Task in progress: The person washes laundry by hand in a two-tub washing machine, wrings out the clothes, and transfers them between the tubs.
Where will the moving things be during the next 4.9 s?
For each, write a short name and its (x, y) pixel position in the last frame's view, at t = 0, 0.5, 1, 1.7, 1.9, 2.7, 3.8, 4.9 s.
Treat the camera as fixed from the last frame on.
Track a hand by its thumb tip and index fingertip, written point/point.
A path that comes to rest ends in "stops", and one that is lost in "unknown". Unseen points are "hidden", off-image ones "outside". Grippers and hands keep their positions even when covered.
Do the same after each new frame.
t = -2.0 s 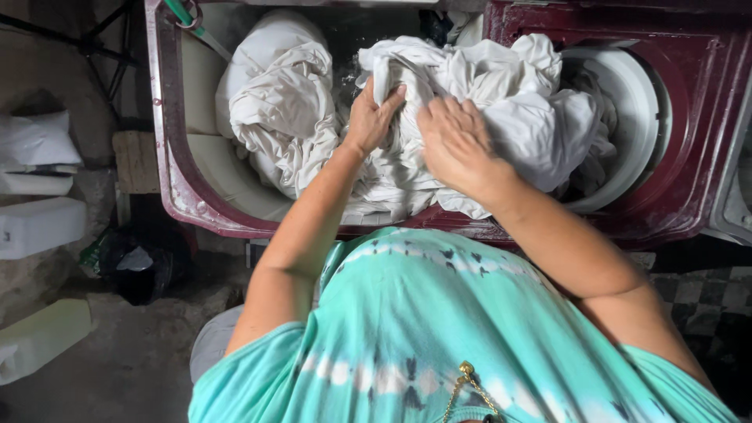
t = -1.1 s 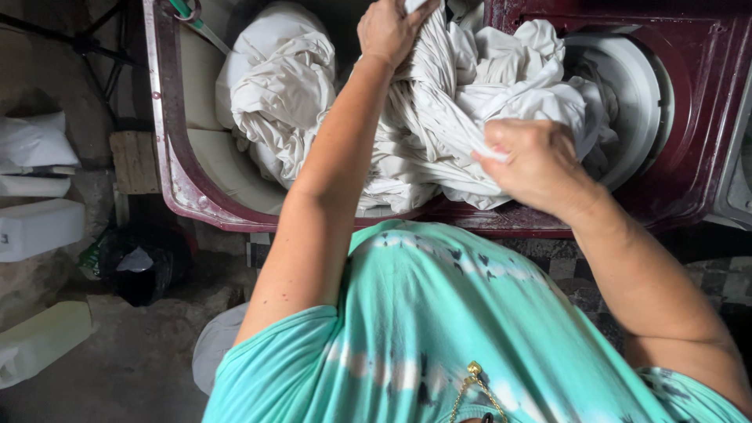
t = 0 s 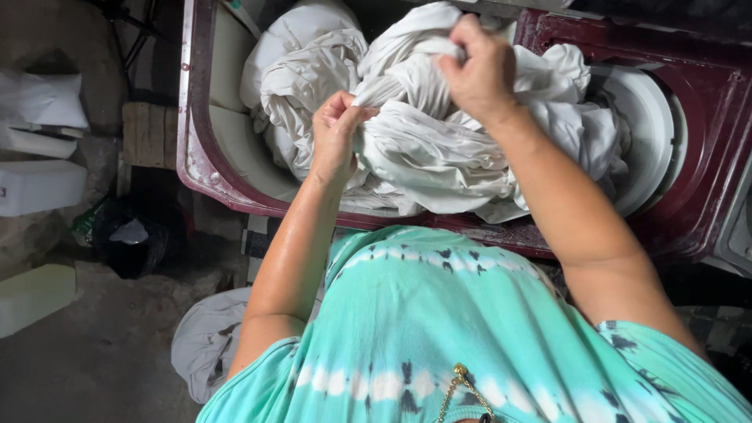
wet white cloth: (564, 123) (564, 123) (569, 117) (731, 150) (679, 126) (617, 151) (598, 136) (662, 137)
wet white sheet: (423, 123) (428, 131) (407, 141) (524, 139) (518, 146) (501, 157) (461, 114) (473, 126)
left hand: (363, 113)/(358, 116) (370, 98)/(380, 91) (319, 113)/(331, 109) (722, 205)/(714, 158) (730, 215)/(711, 167) (428, 138)/(418, 167) (517, 115)/(519, 125) (373, 126)/(376, 111)
right hand: (439, 55)/(453, 46) (444, 105)/(461, 104) (457, 140)/(475, 108) (680, 149)/(699, 144) (721, 194)/(736, 182) (628, 159)/(645, 145) (599, 112)/(632, 105) (597, 153)/(638, 124)

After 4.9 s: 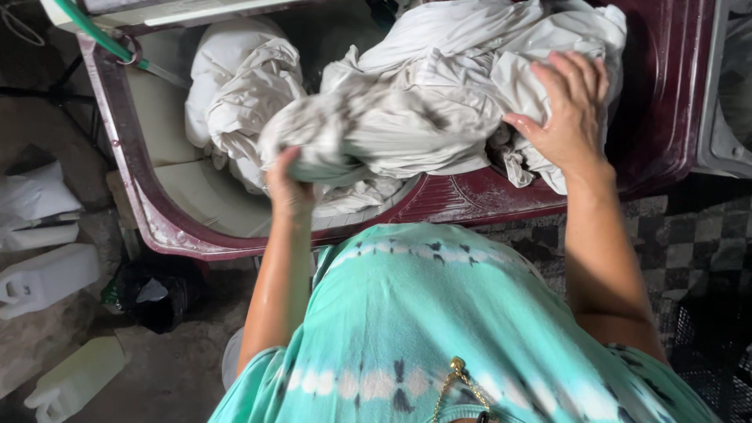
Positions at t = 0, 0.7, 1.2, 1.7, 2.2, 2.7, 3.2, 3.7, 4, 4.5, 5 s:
wet white cloth: (552, 82) (556, 87) (528, 97) (553, 77) (553, 77) (553, 77) (567, 59) (604, 77) (547, 95) (566, 71) (566, 71)
wet white sheet: (382, 123) (399, 117) (375, 121) (357, 130) (365, 133) (370, 136) (379, 136) (386, 140) (385, 135) (389, 127) (300, 107)
left hand: (297, 150)/(299, 134) (412, 135)/(401, 116) (313, 131)/(319, 108) (276, 158)/(281, 137) (257, 120)/(228, 85) (470, 105)/(439, 89) (432, 152)/(431, 145) (357, 116)/(362, 114) (372, 95)/(359, 64) (393, 111)/(399, 103) (145, 139)/(150, 119)
right hand: (515, 111)/(541, 71) (520, 48)/(527, 45) (527, 65)/(543, 30) (402, 93)/(401, 101) (298, 183)/(301, 166) (439, 48)/(429, 26) (411, 71)/(415, 67) (703, 27)/(705, 35) (548, 108)/(560, 98) (449, 127)/(467, 116) (409, 69)/(401, 77)

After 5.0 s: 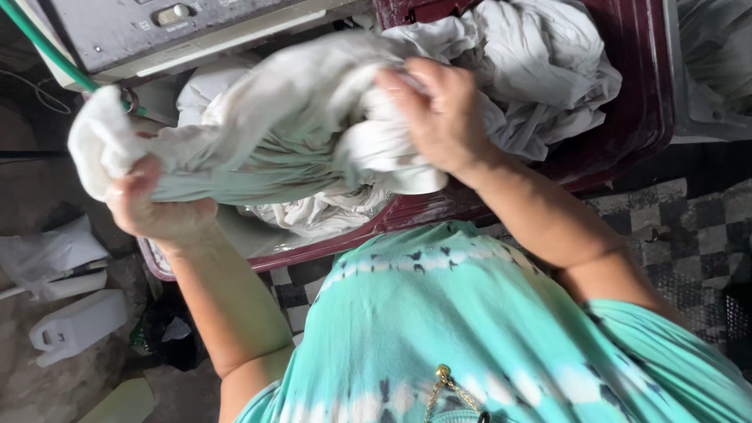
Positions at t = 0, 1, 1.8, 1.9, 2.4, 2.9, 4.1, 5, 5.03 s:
wet white cloth: (541, 71) (548, 82) (540, 82) (534, 79) (526, 62) (526, 62) (526, 62) (505, 94) (501, 99)
wet white sheet: (282, 129) (386, 135) (264, 98) (250, 101) (330, 135) (321, 145) (324, 137) (367, 171) (367, 171)
left hand: (141, 169)/(146, 149) (415, 164)/(408, 140) (193, 126)/(162, 90) (184, 126)/(156, 98) (316, 183)/(295, 164) (352, 173)/(346, 159) (319, 144)/(319, 127) (372, 83)/(369, 97) (383, 78)/(386, 86)
right hand: (389, 84)/(384, 92) (488, 96)/(482, 111) (434, 128)/(442, 100) (434, 113)/(440, 104) (331, 105)/(338, 116) (376, 183)/(377, 99) (268, 230)/(198, 168) (615, 100)/(672, 67) (594, 99)/(654, 59)

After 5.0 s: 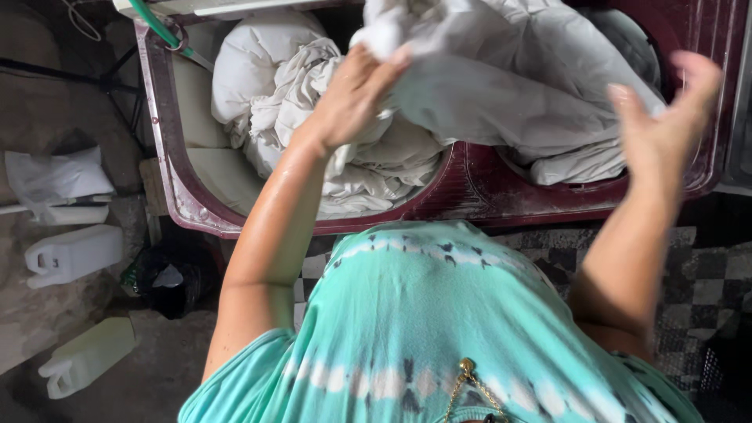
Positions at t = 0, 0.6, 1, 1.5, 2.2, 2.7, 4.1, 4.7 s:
wet white cloth: (529, 88) (528, 70) (596, 64) (521, 55) (510, 18) (500, 78) (515, 58) (497, 71)
wet white sheet: (376, 159) (358, 132) (318, 106) (315, 101) (315, 101) (255, 123) (319, 86) (319, 86)
left hand: (400, 60)/(401, 70) (424, 99)/(419, 57) (264, 65)/(249, 35) (393, 88)/(392, 37) outside (123, 138)/(105, 113) (459, 113)/(452, 102) (449, 41)/(441, 67)
right hand: (615, 98)/(682, 59) (571, 47)/(610, 17) (669, 69)/(744, 17) (502, 111)/(507, 65) (532, 99)/(564, 5) (527, 41)/(542, 29) (518, 88)/(528, 77) (508, 118)/(497, 77)

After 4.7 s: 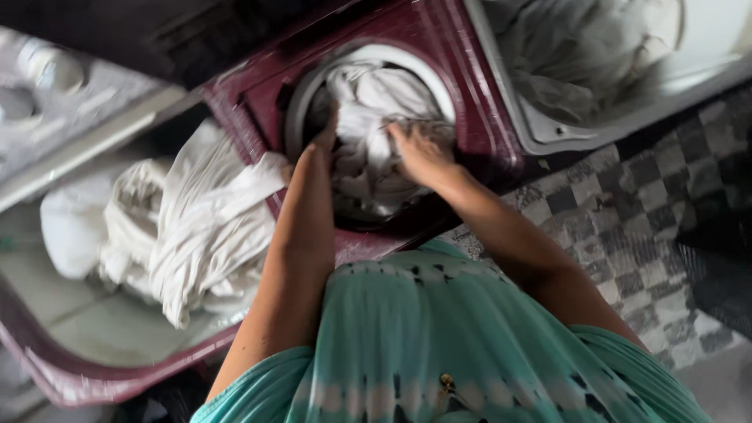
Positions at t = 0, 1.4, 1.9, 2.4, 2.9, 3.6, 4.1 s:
wet white cloth: (382, 129) (385, 122) (358, 116) (327, 138) (366, 133) (410, 131) (374, 132)
left hand: (344, 98)/(348, 119) (386, 150)/(382, 133) (315, 96)/(306, 84) (306, 209)/(261, 170) (363, 187)/(363, 161) (424, 135)/(381, 91) (343, 155)/(314, 125)
right hand: (416, 156)/(393, 124) (420, 107)/(422, 97) (399, 118)/(405, 111) (398, 109)/(416, 99) (405, 145)/(414, 105) (431, 128)/(467, 117) (433, 116)/(449, 110)

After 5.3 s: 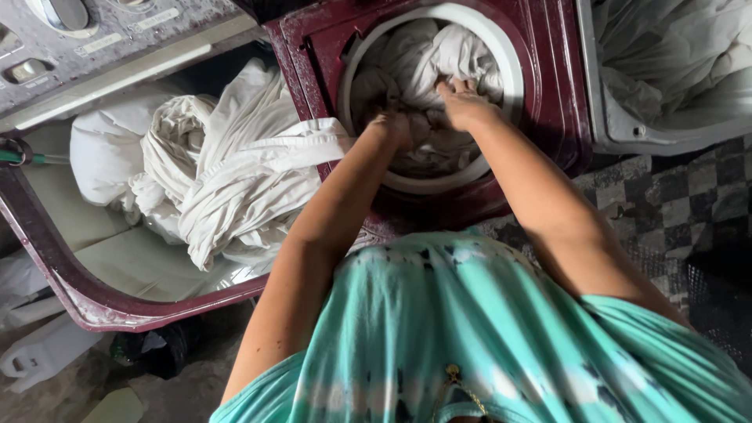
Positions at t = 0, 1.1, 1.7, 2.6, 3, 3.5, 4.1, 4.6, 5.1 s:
wet white cloth: (429, 88) (443, 106) (443, 92) (423, 105) stops
wet white sheet: (241, 170) (241, 170) (241, 170) (254, 193) (273, 180) (292, 191) (417, 129) (383, 140) (381, 125)
left hand: (424, 150)/(410, 121) (423, 135)/(425, 76) (458, 153)/(450, 129) (198, 266)/(191, 254) (198, 293)/(183, 282) (356, 223)/(343, 193) (486, 198)/(472, 105) (285, 207)/(324, 207) (305, 173)/(337, 163)
right hand: (467, 113)/(435, 80) (464, 143)/(459, 132) (474, 139)/(471, 138) (288, 231)/(209, 208) (280, 186)/(255, 179) (312, 218)/(314, 191) (575, 86)/(575, 59) (400, 127)/(394, 77) (315, 168)/(319, 151)

